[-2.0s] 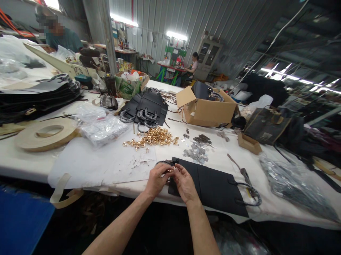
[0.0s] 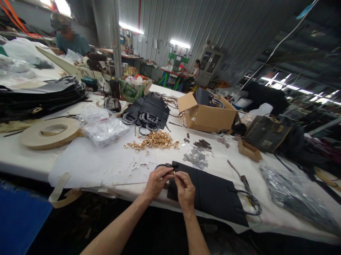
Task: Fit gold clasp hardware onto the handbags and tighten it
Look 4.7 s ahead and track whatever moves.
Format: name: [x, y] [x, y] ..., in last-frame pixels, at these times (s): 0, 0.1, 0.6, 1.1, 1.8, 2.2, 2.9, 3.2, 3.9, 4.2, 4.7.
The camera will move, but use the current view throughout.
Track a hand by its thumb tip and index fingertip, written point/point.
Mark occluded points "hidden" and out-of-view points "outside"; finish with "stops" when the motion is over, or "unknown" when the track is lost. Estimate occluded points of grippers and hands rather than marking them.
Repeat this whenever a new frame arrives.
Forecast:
small gold clasp: [174, 173] [173, 174] [176, 177] [174, 176] [176, 177] [175, 183] [190, 181] [183, 179] [182, 180] stops
left hand: [172, 176]/[174, 170] [173, 177]/[175, 171] [173, 179]/[176, 175] [174, 177]/[177, 176] [173, 181]/[178, 177] [173, 183]/[176, 179] [163, 177]/[155, 167] [157, 171]/[157, 167] [179, 180]/[178, 180] stops
right hand: [175, 178]/[175, 176] [176, 178]/[175, 176] [177, 178]/[177, 179] [178, 178]/[177, 178] [178, 176]/[175, 179] [175, 187]/[176, 182] [191, 181]/[189, 176] [185, 179]/[183, 174] [184, 180]/[182, 178] stops

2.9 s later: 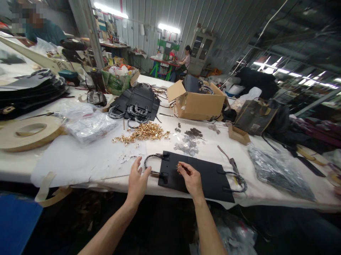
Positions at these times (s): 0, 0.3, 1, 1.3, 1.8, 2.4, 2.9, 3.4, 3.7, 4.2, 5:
small gold clasp: [178, 168] [172, 167] [171, 167] [171, 168] [169, 168] [167, 168] [167, 170] [167, 169] hidden hidden [168, 171]
left hand: [151, 167]/[144, 158] [146, 161]/[146, 158] [167, 168]/[167, 169] [167, 168]/[168, 169] [165, 168]/[168, 167] [165, 169]/[166, 169] [165, 170]/[164, 171] [165, 170]/[164, 169] [164, 171]/[161, 171] [163, 171]/[160, 172] [169, 170]/[168, 168]
right hand: [179, 167]/[179, 163] [174, 166]/[173, 163] [173, 167]/[172, 166] [171, 167]/[171, 167] [173, 168]/[169, 166] [170, 170]/[165, 166] [169, 171]/[165, 167] [168, 171]/[166, 167] [168, 173]/[165, 167] [171, 174]/[164, 168] [171, 172]/[169, 171]

